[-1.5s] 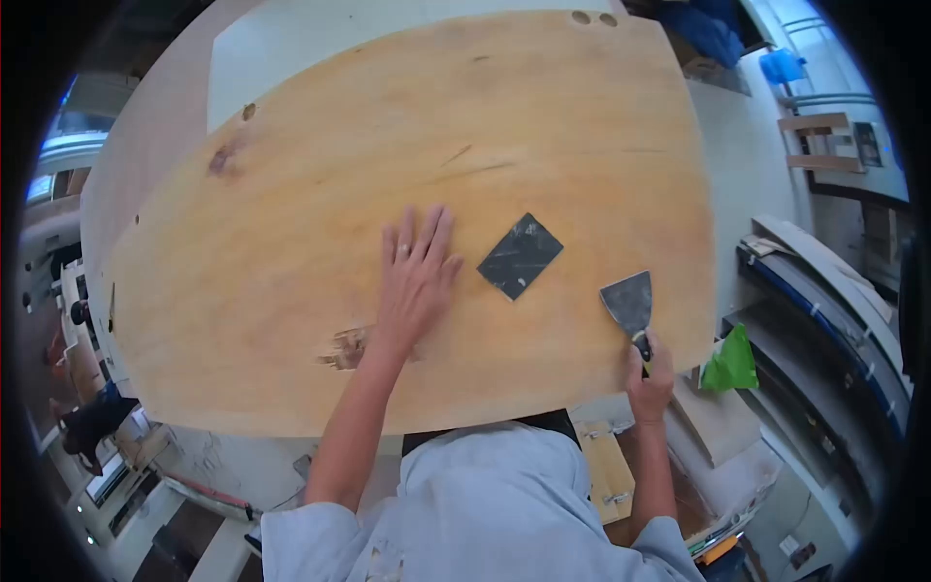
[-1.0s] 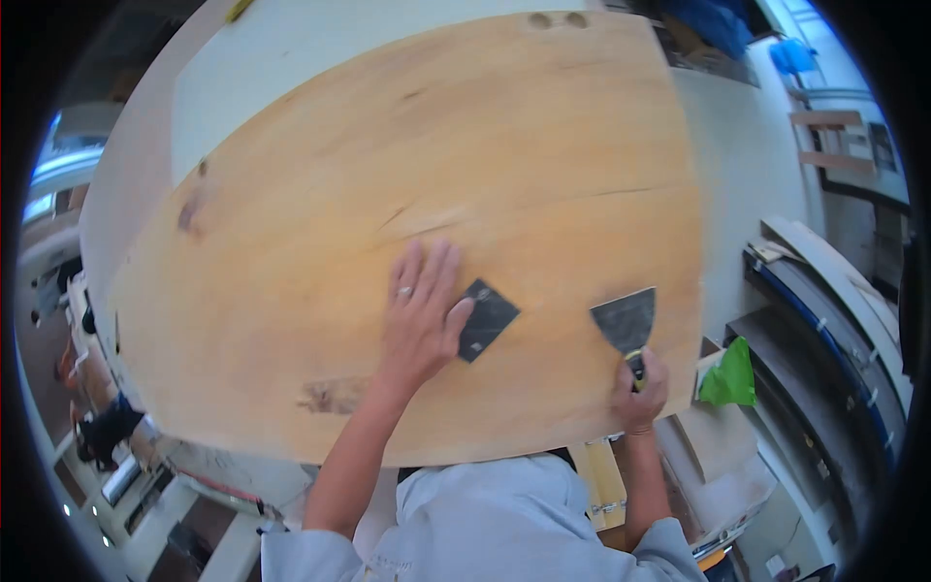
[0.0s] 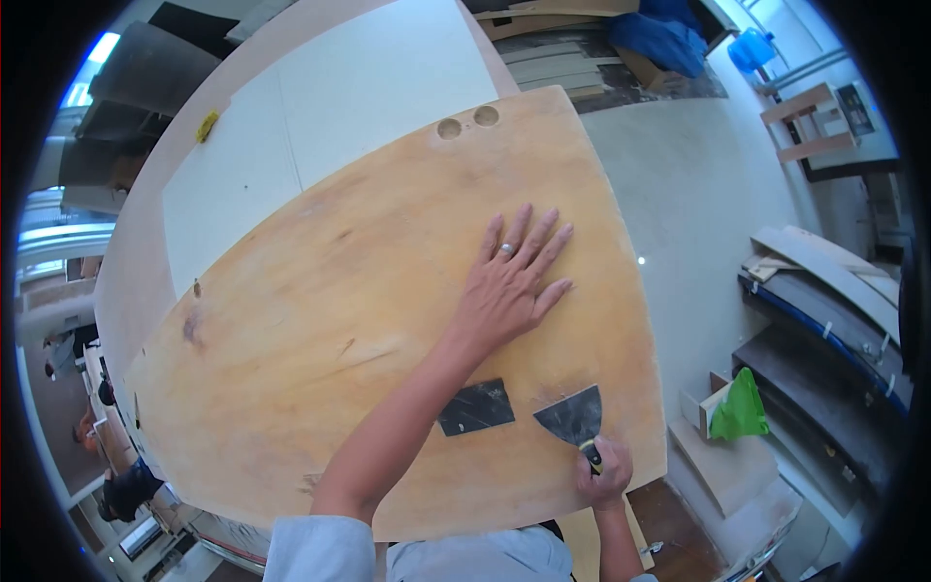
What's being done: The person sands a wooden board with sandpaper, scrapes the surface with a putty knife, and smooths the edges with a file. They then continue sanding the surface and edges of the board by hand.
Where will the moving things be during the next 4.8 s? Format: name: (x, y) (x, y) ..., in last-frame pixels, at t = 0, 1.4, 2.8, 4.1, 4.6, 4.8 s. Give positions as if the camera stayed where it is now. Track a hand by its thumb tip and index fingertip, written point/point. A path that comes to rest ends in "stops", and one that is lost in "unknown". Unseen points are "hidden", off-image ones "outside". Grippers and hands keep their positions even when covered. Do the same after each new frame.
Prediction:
black rectangular sandpaper pad: (476, 407) (476, 407) (476, 407) (512, 389) (278, 362) (290, 373)
putty knife with black and yellow handle: (579, 431) (606, 422) (352, 415) (339, 389) stops
left hand: (569, 284)/(567, 227) (285, 276)/(250, 257) (226, 422)/(204, 406) (229, 446)/(213, 429) (217, 477)/(204, 472) (217, 477)/(204, 473)
right hand: (585, 451)/(599, 441) (600, 445)/(619, 433) (359, 447)/(355, 427) (435, 419)/(458, 401) (249, 421)/(238, 412) (260, 425)/(239, 400)

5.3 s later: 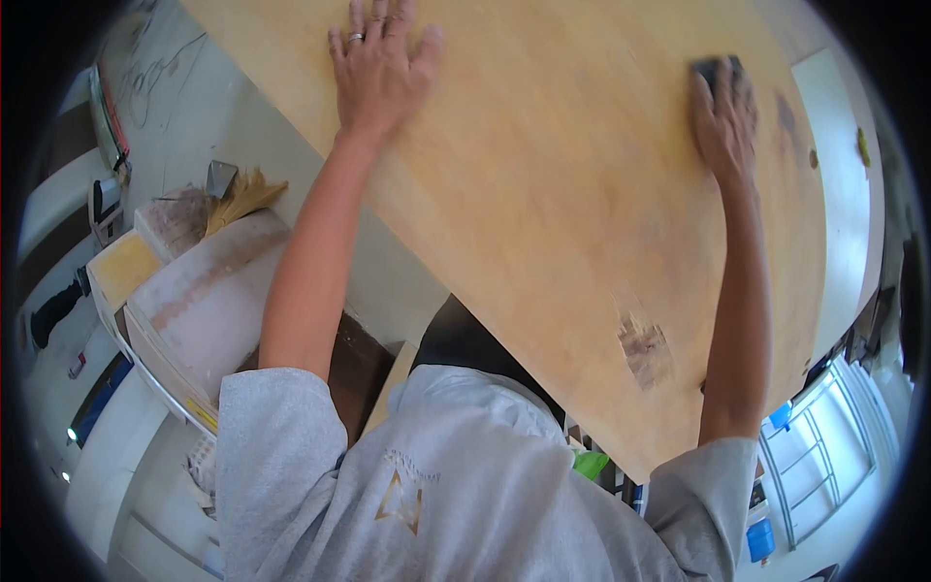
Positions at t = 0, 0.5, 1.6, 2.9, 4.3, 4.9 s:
black rectangular sandpaper pad: (716, 79) (539, 278) (688, 437) (658, 422) (656, 327) (673, 391)
left hand: (433, 33)/outside (451, 57)/(430, 11) (560, 208)/(568, 161) (558, 213)/(564, 164) (555, 218)/(569, 174) (561, 223)/(571, 173)
right hand: (693, 84)/(731, 62) (484, 327)/(537, 262) (679, 437)/(696, 432) (655, 419)/(669, 422) (638, 342)/(665, 323) (655, 393)/(677, 382)

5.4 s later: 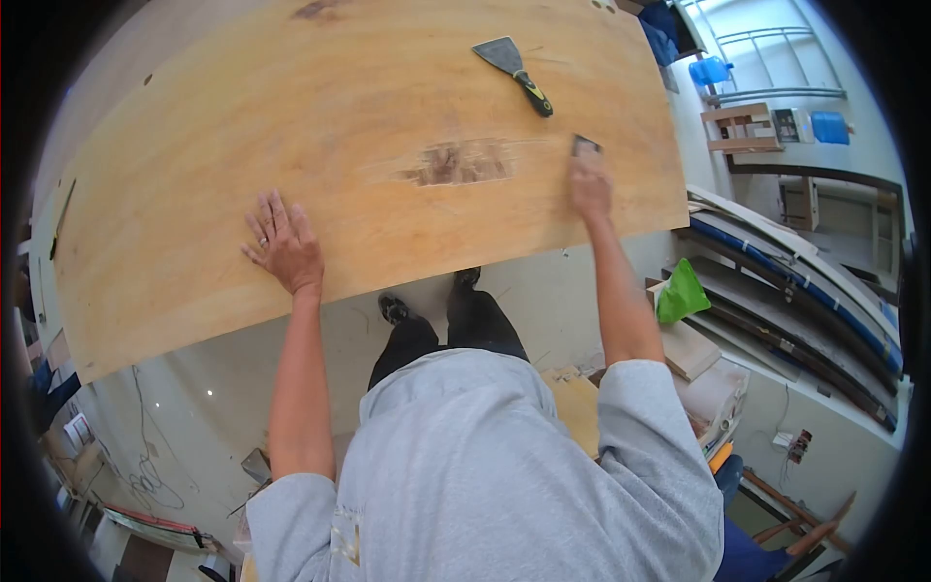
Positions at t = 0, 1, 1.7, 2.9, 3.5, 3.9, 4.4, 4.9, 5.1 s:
black rectangular sandpaper pad: (586, 153) (555, 166) (477, 177) (340, 235) (456, 240) (498, 231) (671, 212) (638, 201) (611, 206)
left hand: (297, 208)/(271, 191) (293, 212)/(270, 193) (296, 204)/(271, 185) (298, 225)/(282, 197) (284, 254)/(265, 225) (303, 278)/(275, 257) (301, 308)/(283, 284) (340, 309)/(308, 282) (301, 318)/(270, 293)
right hand: (570, 170)/(575, 150) (549, 193)/(550, 160) (479, 217)/(474, 180) (353, 269)/(338, 233) (455, 273)/(451, 238) (483, 259)/(496, 230) (659, 214)/(669, 204) (629, 195)/(645, 196) (594, 205)/(623, 197)

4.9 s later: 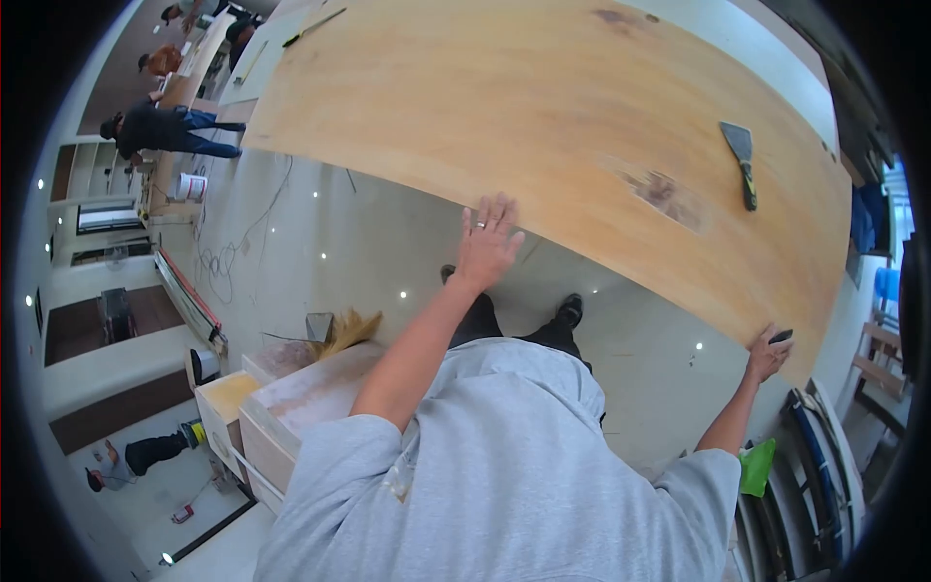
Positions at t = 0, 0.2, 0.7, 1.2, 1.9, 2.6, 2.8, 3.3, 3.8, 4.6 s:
black rectangular sandpaper pad: (780, 338) (759, 325) (470, 138) (552, 153) (628, 232) (571, 139) (466, 77) (438, 23) (408, 9) (293, 70)
left hand: (519, 237)/(511, 199) (486, 220)/(477, 185) (346, 165)/(342, 143) (338, 167)/(336, 145) (319, 150)/(312, 133) (316, 112)/(307, 98) (304, 109)/(293, 101) unknown
right hand: (776, 326)/(787, 338) (746, 314)/(771, 325) (440, 158)/(465, 127) (529, 151)/(564, 141) (602, 235)/(631, 228) (558, 143)/(587, 133) (459, 88)/(477, 69) (429, 36)/(441, 19) (401, 17)/(411, 2) (292, 79)/(291, 67)

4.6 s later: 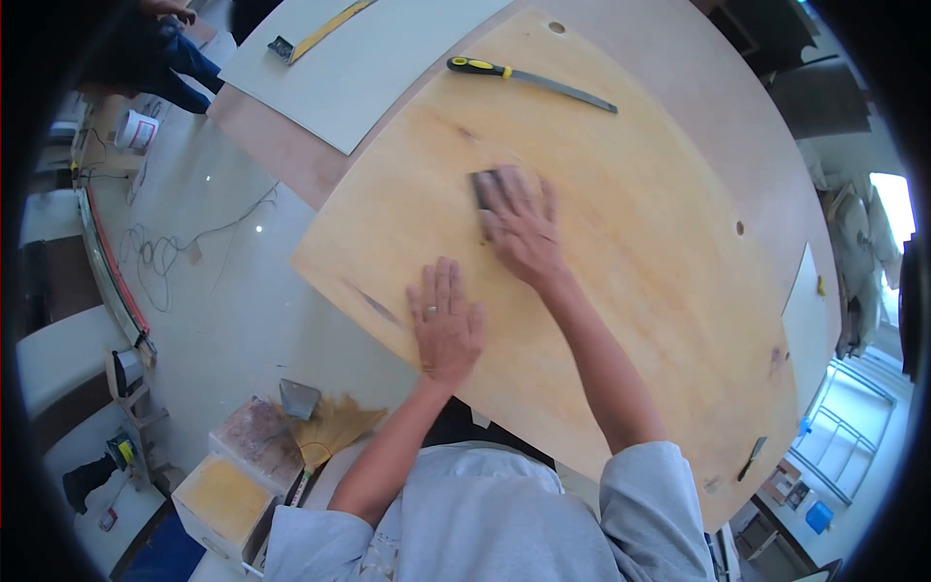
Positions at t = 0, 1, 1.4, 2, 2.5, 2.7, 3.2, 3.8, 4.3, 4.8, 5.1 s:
black rectangular sandpaper pad: (496, 194) (489, 155) (501, 147) (374, 177) (300, 254) (376, 315) (369, 314) (505, 350) (673, 403) (708, 312) (574, 163)
left hand: (480, 306)/(454, 265) (374, 250)/(347, 211) (368, 253)/(342, 215) (344, 308)/(312, 280) (341, 331)/(316, 310) (340, 352)/(319, 335) (350, 367)/(334, 350) (381, 400)/(368, 379) (458, 400)/(455, 365) (473, 118)/(479, 82) (478, 74)/(490, 56)
right hand: (488, 217)/(491, 176) (475, 170)/(486, 135) (493, 168)/(497, 131) (374, 204)/(364, 168) (307, 278)/(290, 247) (380, 337)/(359, 306) (375, 340)/(357, 305) (498, 372)/(500, 334) (660, 406)/(684, 395) (695, 299)/(718, 308) (545, 179)/(582, 153)

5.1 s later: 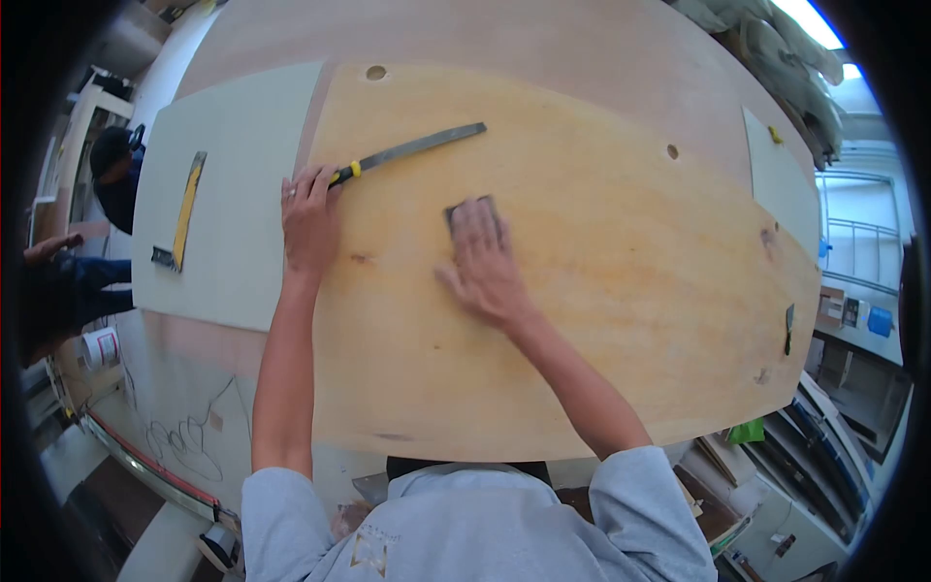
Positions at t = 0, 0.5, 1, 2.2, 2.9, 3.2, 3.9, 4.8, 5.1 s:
black rectangular sandpaper pad: (471, 223) (639, 161) (592, 123) (338, 82) (323, 186) (299, 284) (451, 120) (653, 415) (655, 417)
metal file with black and yellow handle: (402, 150) (397, 260) (394, 268) (381, 277) (368, 287) (356, 303) (400, 318) (415, 227) (415, 227)
left hand: (330, 190)/(328, 164) (341, 315)/(332, 296) (342, 320)/(333, 300) (343, 329)/(328, 310) (337, 333)/(323, 315) (329, 345)/(319, 324) (378, 396)/(378, 379) (534, 393)/(539, 365) (551, 420)/(558, 391)
right hand: (453, 258)/(472, 206) (606, 156)/(639, 147) (559, 132)/(592, 111) (317, 121)/(333, 79) (337, 217)/(314, 182) (320, 289)/(289, 273) (441, 138)/(453, 100) (642, 424)/(661, 408) (646, 430)/(649, 421)

